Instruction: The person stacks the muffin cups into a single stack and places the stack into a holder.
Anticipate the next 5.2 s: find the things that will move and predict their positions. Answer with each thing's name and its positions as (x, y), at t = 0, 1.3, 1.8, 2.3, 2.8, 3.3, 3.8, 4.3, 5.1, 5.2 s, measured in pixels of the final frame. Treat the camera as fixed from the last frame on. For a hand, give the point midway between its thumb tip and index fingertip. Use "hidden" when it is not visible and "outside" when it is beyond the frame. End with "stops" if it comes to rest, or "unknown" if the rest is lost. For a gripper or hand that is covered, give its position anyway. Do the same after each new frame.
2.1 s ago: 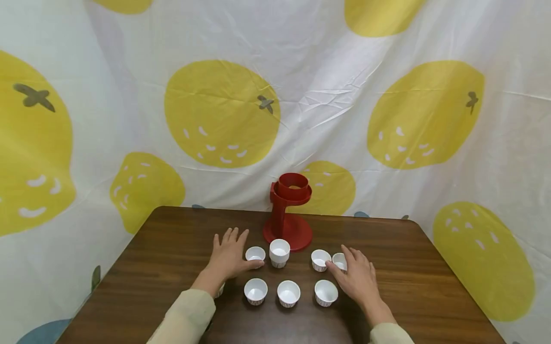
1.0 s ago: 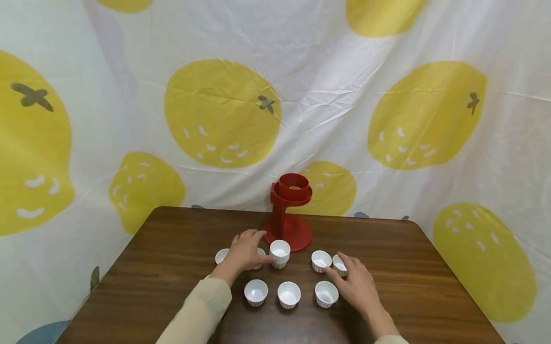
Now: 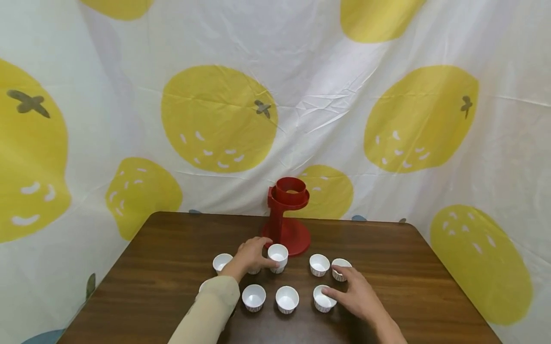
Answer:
white fluted muffin cup: (324, 298) (323, 289) (316, 275) (308, 263) (299, 253) (289, 246) (284, 247) (281, 249) (280, 254) (280, 255)
right hand: (327, 271) (321, 280) (314, 266) (307, 257) (298, 249) (289, 242) (284, 243) stops

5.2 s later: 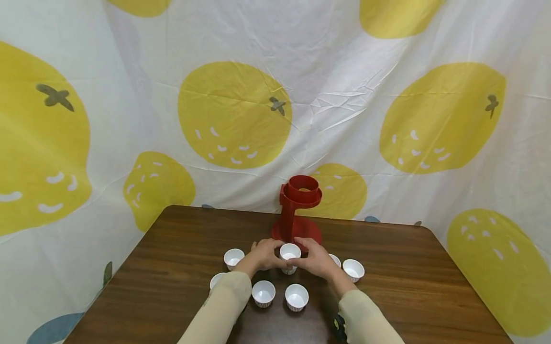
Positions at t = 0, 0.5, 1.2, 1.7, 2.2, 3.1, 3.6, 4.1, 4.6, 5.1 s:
right hand: (293, 244) (296, 244) (311, 238) (330, 236) (353, 246) (355, 261) (353, 262) (352, 263) (354, 261) (355, 258)

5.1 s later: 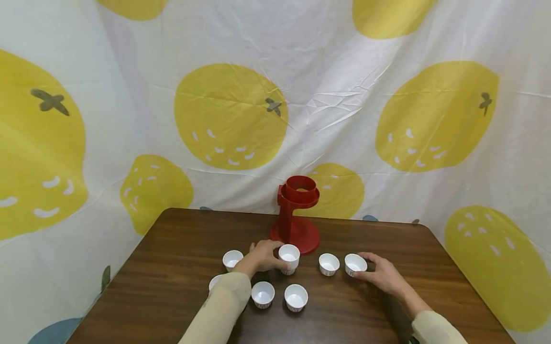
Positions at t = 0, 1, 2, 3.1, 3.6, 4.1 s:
white fluted muffin cup: (356, 265) (346, 254) (323, 245) (296, 243) (293, 246) (291, 249)
right hand: (354, 257) (345, 248) (323, 239) (298, 239) (294, 241) (294, 245)

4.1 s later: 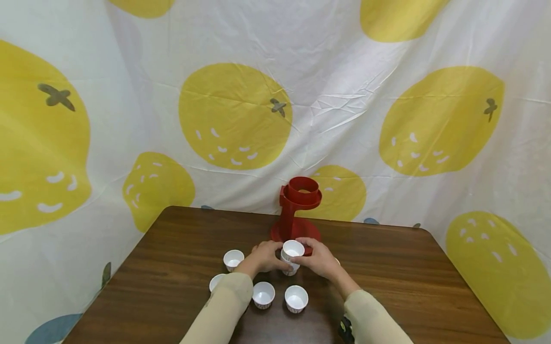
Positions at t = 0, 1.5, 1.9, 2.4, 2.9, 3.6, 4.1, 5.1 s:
right hand: (295, 245) (304, 243) (314, 242) (327, 244) (334, 249) (335, 258) (332, 259) (330, 261)

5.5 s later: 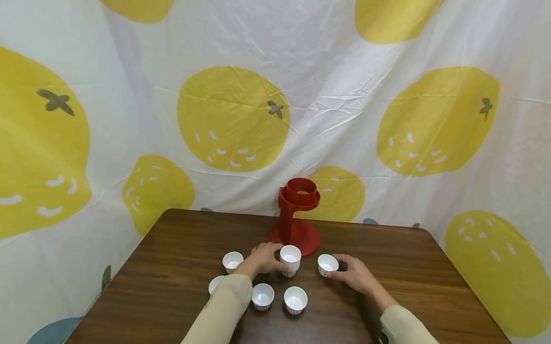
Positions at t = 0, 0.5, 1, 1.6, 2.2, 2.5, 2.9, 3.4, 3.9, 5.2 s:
white fluted muffin cup: (327, 265) (324, 263) (322, 259) (318, 254) (312, 251) (310, 249) (309, 245) (302, 243) (296, 245) (291, 252)
right hand: (329, 260) (325, 257) (322, 255) (319, 251) (314, 247) (311, 245) (310, 242) (304, 240) (299, 242) (294, 248)

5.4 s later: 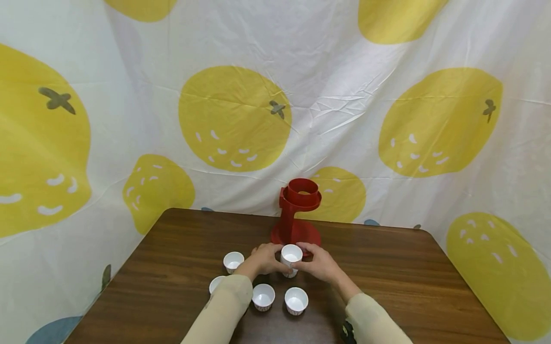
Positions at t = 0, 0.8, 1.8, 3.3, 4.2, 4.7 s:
white fluted muffin cup: (296, 301) (296, 301) (296, 301) (295, 300) (295, 292) (297, 285)
right hand: (296, 250) (307, 255) (306, 276) (298, 291) (298, 284) (298, 277)

